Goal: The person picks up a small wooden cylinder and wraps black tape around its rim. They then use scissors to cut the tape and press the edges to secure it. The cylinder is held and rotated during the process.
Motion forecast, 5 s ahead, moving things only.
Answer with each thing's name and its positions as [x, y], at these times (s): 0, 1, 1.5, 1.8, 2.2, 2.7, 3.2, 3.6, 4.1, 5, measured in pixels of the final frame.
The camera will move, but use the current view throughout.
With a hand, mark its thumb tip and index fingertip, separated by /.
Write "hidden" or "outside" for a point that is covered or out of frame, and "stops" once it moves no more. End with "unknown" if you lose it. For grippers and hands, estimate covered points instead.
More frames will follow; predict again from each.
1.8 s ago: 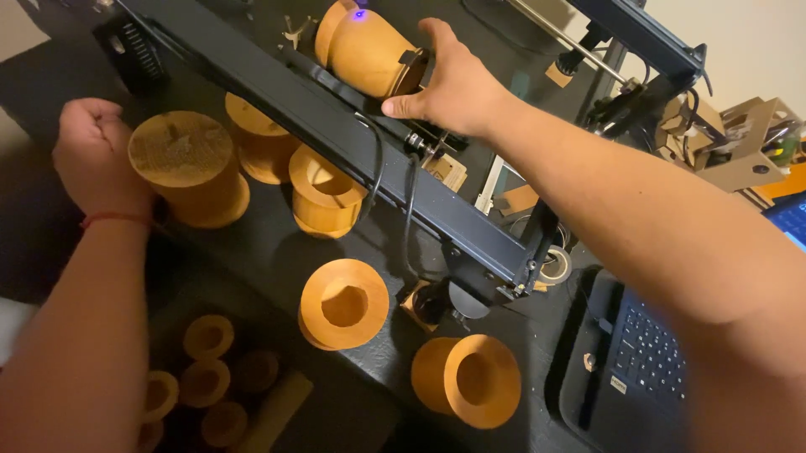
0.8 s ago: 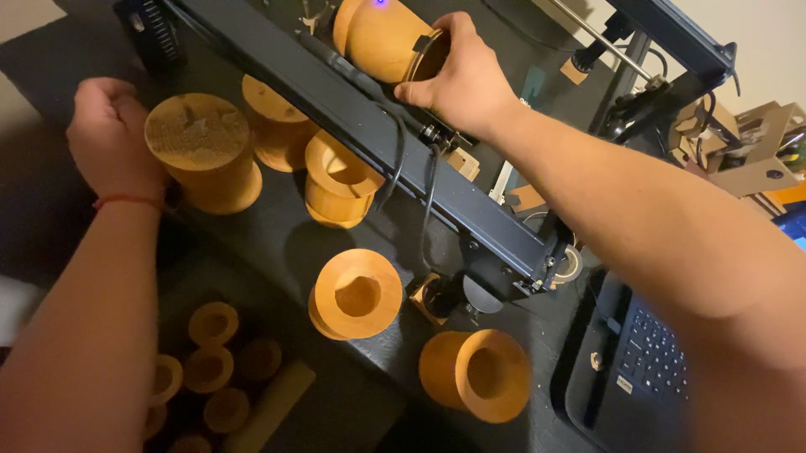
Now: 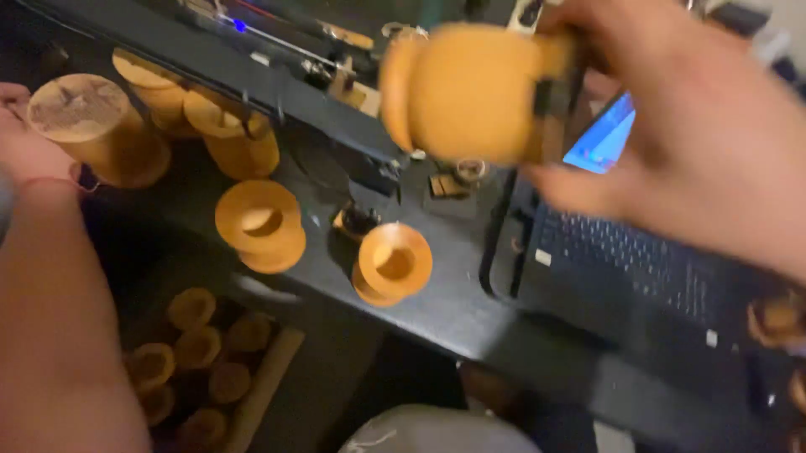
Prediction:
wooden cup with taped rim: [476, 96] [673, 431] [711, 434] [690, 418] [687, 417] [689, 420] [687, 421] [690, 423] [694, 425] [681, 415]
left hand: [21, 98]/[18, 100] [609, 431]/[623, 418] [667, 413]/[655, 432] [660, 408]/[652, 422] [658, 407]/[652, 423] [666, 412]/[659, 428] [662, 398]/[654, 403] [681, 380]/[670, 386] [679, 383]/[674, 389] [685, 383]/[674, 381]
right hand: [546, 169]/[547, 41] outside/[675, 397] [725, 451]/[732, 376] [711, 437]/[693, 411] [701, 438]/[686, 412] [703, 427]/[692, 406] [704, 431]/[701, 408] [702, 432]/[709, 408] [710, 429]/[707, 407] [724, 406]/[709, 391]

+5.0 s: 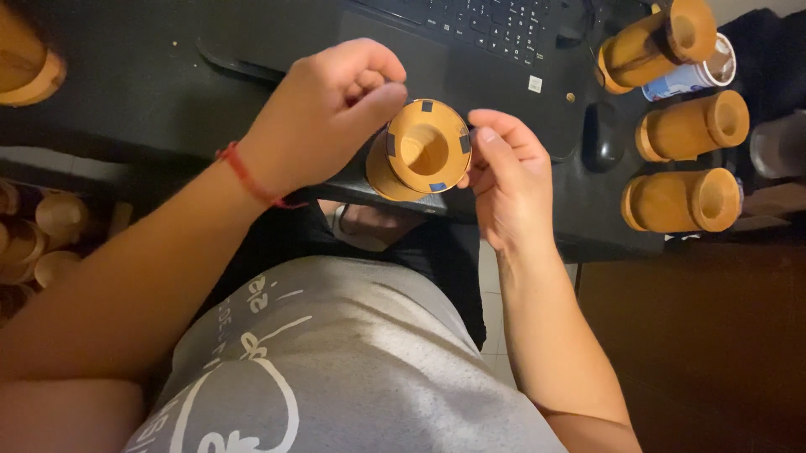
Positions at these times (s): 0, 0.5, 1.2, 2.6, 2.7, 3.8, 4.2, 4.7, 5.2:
left hand: [395, 93]/[394, 100] [424, 215]/[403, 65] [424, 209]/[416, 79] [421, 204]/[417, 94] [419, 201]/[417, 93] [392, 92]/[380, 121] [394, 91]/[405, 118] [397, 93]/[388, 128] [406, 88]/[419, 103]
right hand: [482, 130]/[471, 119] [469, 126]/[457, 111] [470, 164]/[458, 124] [466, 139]/[461, 111] [463, 137]/[462, 110] [459, 135]/[457, 109] [433, 148]/[454, 96] [403, 168]/[448, 94] [400, 176]/[457, 90]

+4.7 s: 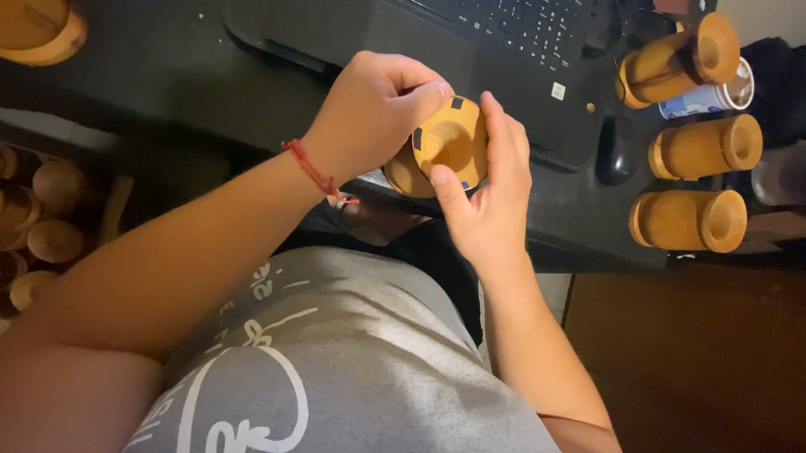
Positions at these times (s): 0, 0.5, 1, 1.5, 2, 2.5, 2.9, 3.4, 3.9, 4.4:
left hand: [435, 92]/[422, 127] [447, 88]/[456, 105] [448, 87]/[458, 104] [401, 159]/[441, 84] [427, 178]/[442, 95] [427, 180]/[440, 97] [426, 177]/[442, 99] [424, 175]/[439, 100] [421, 187]/[439, 95] [422, 177]/[437, 101]
right hand: [438, 169]/[487, 99] [433, 177]/[496, 95] [419, 182]/[496, 91] [455, 211]/[510, 121] [467, 196]/[508, 130] [460, 198]/[507, 131] stops

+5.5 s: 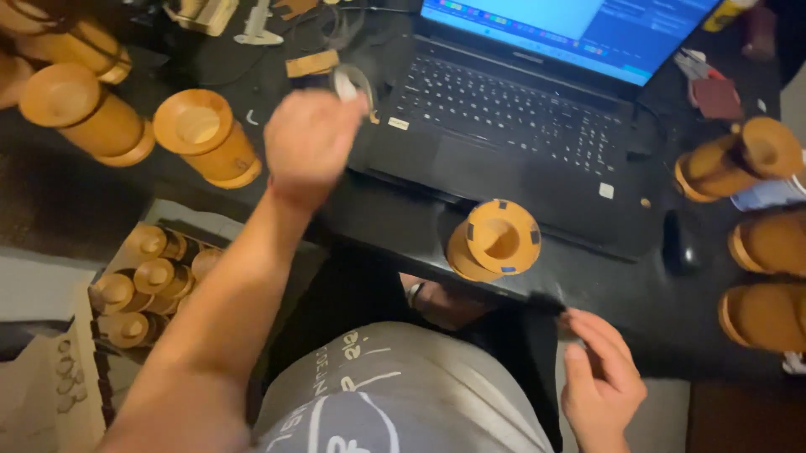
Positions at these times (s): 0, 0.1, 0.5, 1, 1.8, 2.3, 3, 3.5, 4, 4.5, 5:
roll of black tape: [354, 88] [397, 173] [526, 324] outside outside outside outside outside outside outside outside
left hand: [360, 106]/[362, 100] [391, 177]/[387, 197] [502, 317]/[512, 322] outside/[610, 449] outside outside outside outside [443, 447]/outside outside outside
right hand: [574, 342]/[571, 325] [553, 351]/[548, 328] [524, 359]/[541, 344] [552, 448]/[548, 445] outside outside outside outside outside outside outside

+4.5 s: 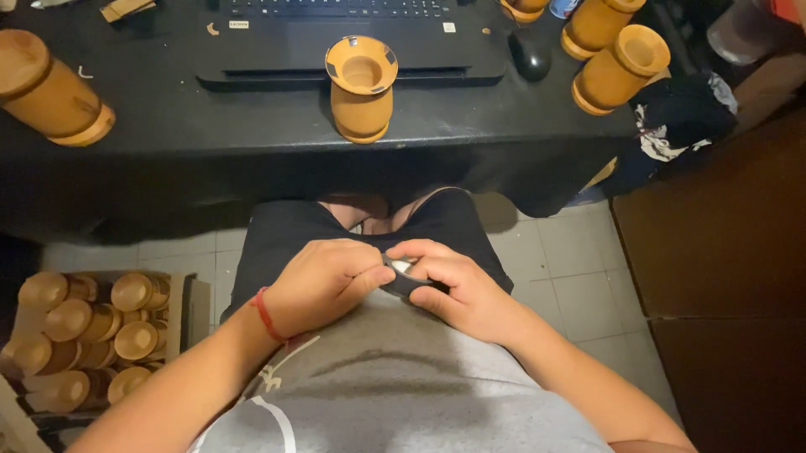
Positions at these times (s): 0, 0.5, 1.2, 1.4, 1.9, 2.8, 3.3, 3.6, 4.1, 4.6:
wooden cup with taped rim: [361, 88] [361, 88] [361, 88] [361, 88] [361, 88] [388, 216] [383, 271] [384, 319] [378, 327] [372, 321]
roll of black tape: [403, 274] [421, 269] [483, 217] [463, 269] [450, 233] [459, 185] [454, 243] [474, 291] [452, 344] [465, 344]
left hand: [389, 265]/[362, 285] [378, 287]/[352, 312] [314, 237]/[285, 280] [339, 227]/[309, 271] [342, 126]/[310, 164] [358, 227]/[410, 165] [368, 252]/[361, 253] [369, 311]/[362, 306] [371, 328]/[364, 313] [372, 320]/[360, 303]
right hand: [410, 291]/[415, 297] [430, 280]/[450, 284] [473, 226]/[488, 235] [459, 258]/[427, 243] [431, 196]/[440, 214] [447, 176]/[446, 162] [456, 226]/[454, 234] [477, 265]/[469, 271] [453, 303]/[456, 330] [443, 306]/[437, 310]

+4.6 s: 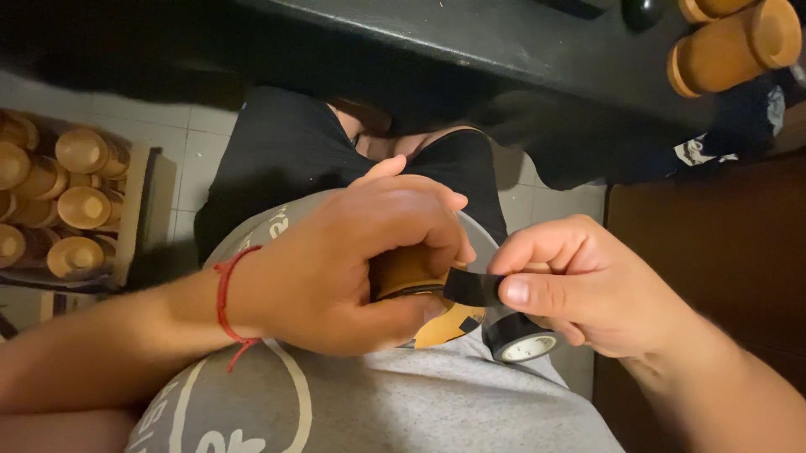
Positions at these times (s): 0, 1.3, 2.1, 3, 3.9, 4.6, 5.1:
wooden cup with taped rim: [422, 289] [430, 279] [423, 269] [424, 220] [416, 190] [430, 185] [427, 184]
roll of black tape: [521, 338] [527, 340] [551, 330] [519, 305] hidden [524, 265] [507, 253]
left hand: [435, 296]/[429, 273] [460, 276]/[458, 291] [446, 229]/[432, 242] [443, 154]/[429, 167] [404, 65]/[455, 149] [415, 252]/[465, 129] [414, 242]/[464, 129]
right hand: [504, 287]/[491, 288] [468, 284]/[509, 315] [496, 261]/[511, 307] [487, 243]/[460, 218] [443, 248]/[527, 245] [474, 230]/[501, 233] [462, 218]/[496, 222]

